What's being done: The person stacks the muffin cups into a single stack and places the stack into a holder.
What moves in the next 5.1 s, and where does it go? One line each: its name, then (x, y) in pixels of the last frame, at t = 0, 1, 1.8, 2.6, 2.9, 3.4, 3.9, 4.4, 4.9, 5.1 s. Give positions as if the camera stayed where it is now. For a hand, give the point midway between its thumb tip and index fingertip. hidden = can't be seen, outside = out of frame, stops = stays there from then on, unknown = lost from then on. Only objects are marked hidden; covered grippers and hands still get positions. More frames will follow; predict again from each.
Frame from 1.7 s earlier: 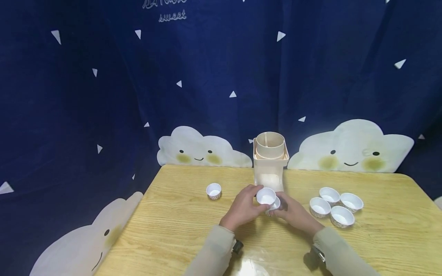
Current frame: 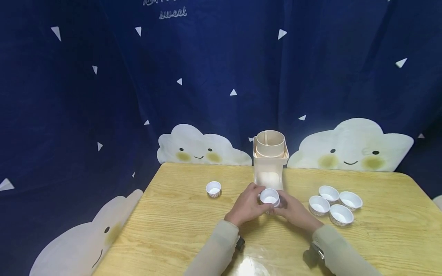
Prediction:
left hand: (272, 199) (261, 194) (236, 194) (216, 186) (214, 185) (214, 187) (215, 186) (217, 188) stops

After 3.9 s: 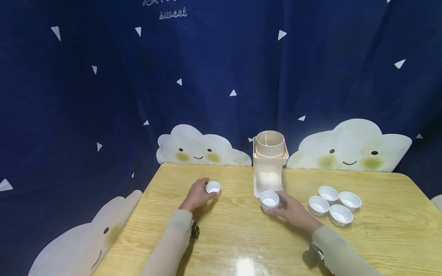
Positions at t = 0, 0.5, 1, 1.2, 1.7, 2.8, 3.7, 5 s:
white paper muffin cup: (213, 189) (213, 189) (214, 189) (214, 189) (221, 189) (248, 190) (266, 194) (269, 198)
left hand: (215, 186) (216, 188) (218, 189) (218, 189) (225, 189) (251, 189) (269, 193) (272, 197)

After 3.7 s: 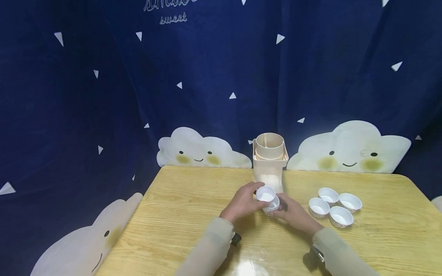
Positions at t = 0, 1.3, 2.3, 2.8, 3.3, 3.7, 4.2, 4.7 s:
white paper muffin cup: (266, 195) (269, 200) (270, 203) stops
left hand: (270, 195) (272, 199) (267, 200) (263, 201) (267, 203) (272, 205) stops
right hand: (271, 204) (271, 204) (270, 204) (273, 204) (283, 200) (290, 199) (304, 196) (313, 193)

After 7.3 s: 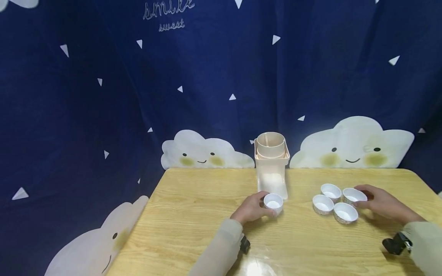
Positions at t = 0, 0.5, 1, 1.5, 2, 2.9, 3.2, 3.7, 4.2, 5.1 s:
white paper muffin cup: (354, 198) (356, 190) (340, 183) (326, 186) (313, 190) (280, 194) (276, 194) (273, 198) (272, 200) (273, 202)
right hand: (354, 195) (357, 188) (340, 182) (325, 184) (313, 189) (282, 191) (278, 192) (275, 195) (274, 198) (283, 194)

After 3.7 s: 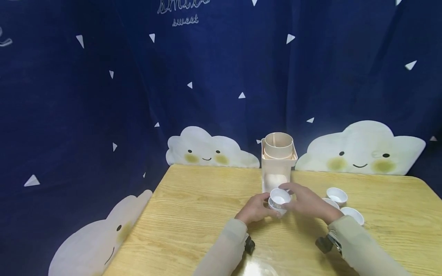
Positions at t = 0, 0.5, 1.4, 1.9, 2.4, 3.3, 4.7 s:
white paper muffin cup: (353, 216) (353, 216) (353, 216) (353, 216) (353, 216) (353, 216) (349, 206)
right hand: (281, 196) (280, 199) (289, 196) (316, 189) (333, 193) (354, 214) (351, 205)

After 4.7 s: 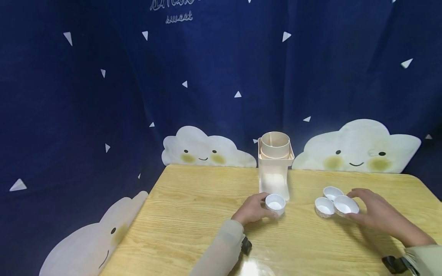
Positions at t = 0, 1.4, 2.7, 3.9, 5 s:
white paper muffin cup: (346, 207) (298, 193) (277, 197) (276, 199) (275, 204)
right hand: (348, 205) (301, 191) (279, 197) (279, 199) (286, 193)

